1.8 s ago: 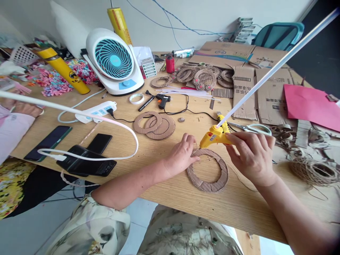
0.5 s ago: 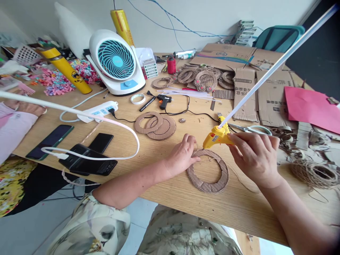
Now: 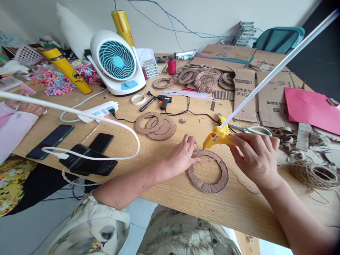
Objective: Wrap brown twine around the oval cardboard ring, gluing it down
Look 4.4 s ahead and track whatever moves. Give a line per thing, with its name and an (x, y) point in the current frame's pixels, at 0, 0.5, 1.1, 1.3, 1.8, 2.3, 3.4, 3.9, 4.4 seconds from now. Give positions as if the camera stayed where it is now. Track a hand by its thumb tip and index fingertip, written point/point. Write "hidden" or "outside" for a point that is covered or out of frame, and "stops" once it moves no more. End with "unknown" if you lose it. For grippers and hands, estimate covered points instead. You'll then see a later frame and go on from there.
yellow hot glue gun: (219, 136) (227, 134) (229, 130) stops
brown twine strand: (242, 183) (242, 183) (198, 151) (201, 153) (205, 155) (208, 157) (210, 160) (210, 158) (210, 156)
left hand: (198, 161)/(197, 147) (198, 160)/(197, 147) (195, 141)/(198, 143) (197, 148)/(201, 147) (195, 149)/(199, 152) (193, 156)/(198, 156) (194, 159)/(198, 155) (195, 157)/(203, 151) (192, 157)/(196, 158)
right hand: (230, 144)/(231, 136) (236, 142)/(238, 131) (231, 138)/(239, 129) (228, 142)/(230, 131) (215, 154)/(211, 155) (218, 157)/(215, 158) (217, 156)/(210, 155) stops

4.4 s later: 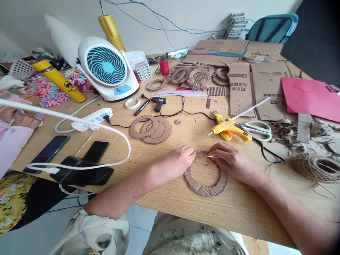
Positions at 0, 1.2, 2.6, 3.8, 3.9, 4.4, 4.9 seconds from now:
yellow hot glue gun: (228, 127) (228, 127) (228, 127) (228, 127) (228, 127) (227, 129) (222, 133)
brown twine strand: (207, 157) (206, 156) (208, 154) (188, 163) (187, 163) (186, 168) (187, 170)
left hand: (189, 158)/(194, 159) (190, 156)/(198, 155) (205, 160)/(210, 154) (188, 150)/(195, 153) (186, 152)/(197, 153) (195, 161)/(192, 155) (194, 161)/(191, 153)
right hand: (214, 158)/(207, 158) (214, 158)/(206, 158) (211, 157)/(205, 155) (237, 139)/(236, 133) (234, 137)/(240, 126) (228, 138)/(235, 130) (228, 144)/(231, 129)

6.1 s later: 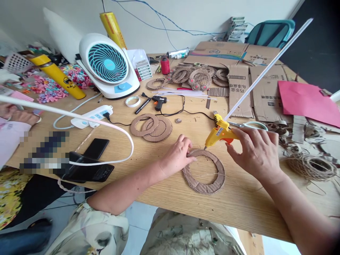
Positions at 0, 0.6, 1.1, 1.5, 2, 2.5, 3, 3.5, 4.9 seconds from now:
yellow hot glue gun: (221, 134) (219, 134) (219, 134) (222, 134) (220, 135) (229, 129) stops
brown twine strand: (186, 169) (186, 169) (187, 169) (187, 170) (187, 170) (186, 169) (197, 151) (203, 151) (205, 159)
left hand: (194, 160)/(191, 150) (195, 160)/(190, 151) (194, 160)/(190, 151) (194, 160)/(191, 150) (194, 160)/(191, 150) (195, 158)/(192, 150) (195, 152)/(199, 153) (204, 155)/(199, 150) (196, 156)/(201, 151)
right hand: (230, 144)/(231, 130) (228, 142)/(231, 132) (227, 142)/(231, 132) (232, 141)/(235, 132) (232, 143)/(230, 133) (233, 137)/(241, 126) (228, 137)/(234, 126) (208, 156)/(206, 155) (212, 159)/(210, 160)

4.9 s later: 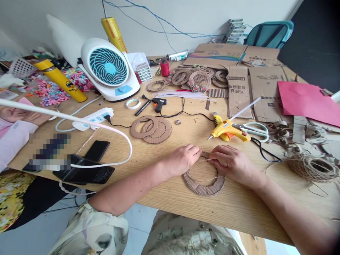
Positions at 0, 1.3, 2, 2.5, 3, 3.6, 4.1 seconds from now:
brown twine strand: (205, 160) (205, 159) (205, 159) (205, 159) (206, 159) (207, 158) (227, 188)
left hand: (196, 157)/(201, 152) (191, 154)/(201, 153) (192, 154)/(202, 152) (184, 143)/(187, 143) (196, 157)/(202, 153) (192, 154)/(196, 151) (198, 161)/(204, 152)
right hand: (212, 160)/(210, 161) (213, 160)/(210, 162) (213, 160)/(210, 163) (213, 160)/(210, 162) (214, 159)/(211, 160) (224, 151)/(219, 143) (234, 192)/(232, 192)

